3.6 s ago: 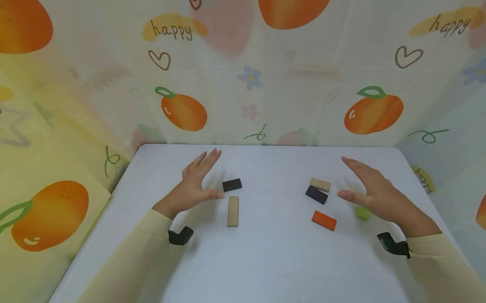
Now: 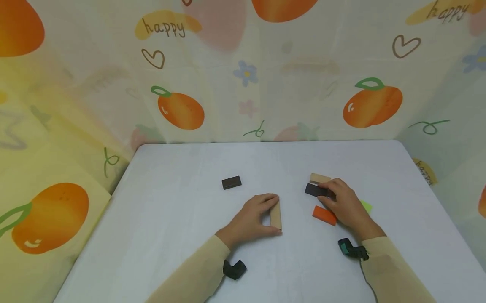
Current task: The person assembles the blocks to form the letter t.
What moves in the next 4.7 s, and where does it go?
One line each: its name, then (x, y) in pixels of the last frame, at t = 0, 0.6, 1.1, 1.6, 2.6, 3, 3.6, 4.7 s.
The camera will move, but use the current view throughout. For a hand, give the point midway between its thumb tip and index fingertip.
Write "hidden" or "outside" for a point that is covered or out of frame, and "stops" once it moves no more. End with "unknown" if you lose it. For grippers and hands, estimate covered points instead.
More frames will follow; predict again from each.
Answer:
dark rectangular block: (316, 190) (313, 190) (302, 189) (288, 188) (285, 194) stops
left hand: (275, 213) (272, 219) (272, 219) (272, 219) (273, 219) (272, 218) (272, 219) (244, 183)
right hand: (314, 191) (311, 192) (299, 190) (285, 188) (280, 193) stops

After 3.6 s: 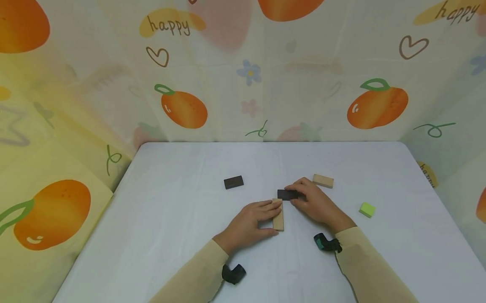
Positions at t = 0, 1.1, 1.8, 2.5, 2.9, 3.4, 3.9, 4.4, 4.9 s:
dark rectangular block: (234, 182) (234, 182) (234, 182) (234, 181) (234, 182) (234, 182) (236, 183) (243, 186) (255, 190)
left hand: (275, 219) (246, 183) (214, 162) (231, 178) (229, 180) (230, 182) (233, 183) (240, 186) (252, 190)

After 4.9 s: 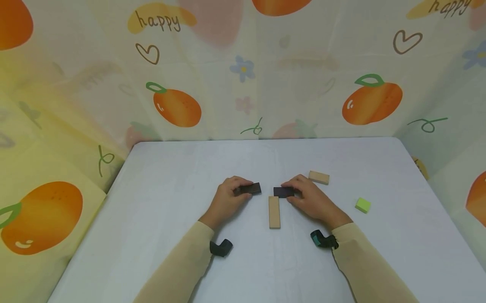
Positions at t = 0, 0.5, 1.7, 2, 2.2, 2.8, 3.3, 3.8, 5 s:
dark rectangular block: (251, 189) (257, 190) (262, 192) stops
left hand: (247, 189) (253, 190) (259, 191) (260, 192) (260, 192) (263, 195) (279, 210) stops
right hand: (279, 192) (279, 192) (279, 191) (279, 191) (279, 191) (279, 191) (282, 187) (294, 171) (308, 178)

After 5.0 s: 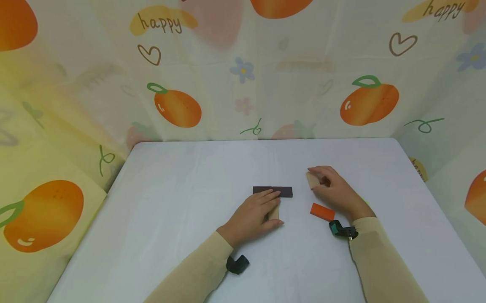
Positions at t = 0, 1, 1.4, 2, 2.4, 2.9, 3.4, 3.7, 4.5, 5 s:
short wooden block: (313, 179) (310, 178) (307, 176) (297, 174) (287, 172) (279, 173) (275, 176) stops
right hand: (307, 178) (307, 179) (304, 176) (293, 174) (283, 172) (276, 172) (272, 171) (269, 174) stops

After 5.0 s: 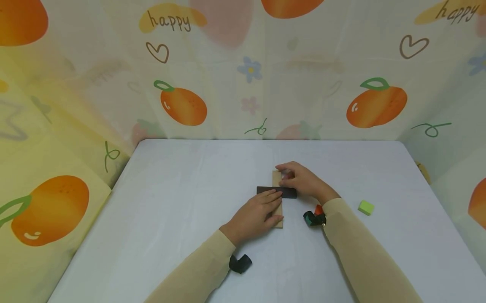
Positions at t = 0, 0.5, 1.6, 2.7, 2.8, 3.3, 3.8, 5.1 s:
right hand: (273, 175) (277, 167) (320, 166) (358, 195) (358, 199) (357, 204) (357, 205) (354, 202)

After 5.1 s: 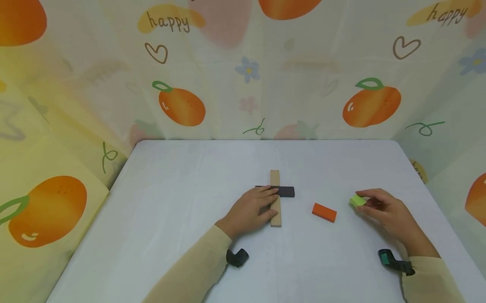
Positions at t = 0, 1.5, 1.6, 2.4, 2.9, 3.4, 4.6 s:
small lime green block: (357, 201) (314, 215) (310, 217) (286, 230) (284, 235) (282, 234) (280, 233)
right hand: (351, 200) (309, 215) (305, 216) (280, 232) (282, 232) (280, 234) (279, 229)

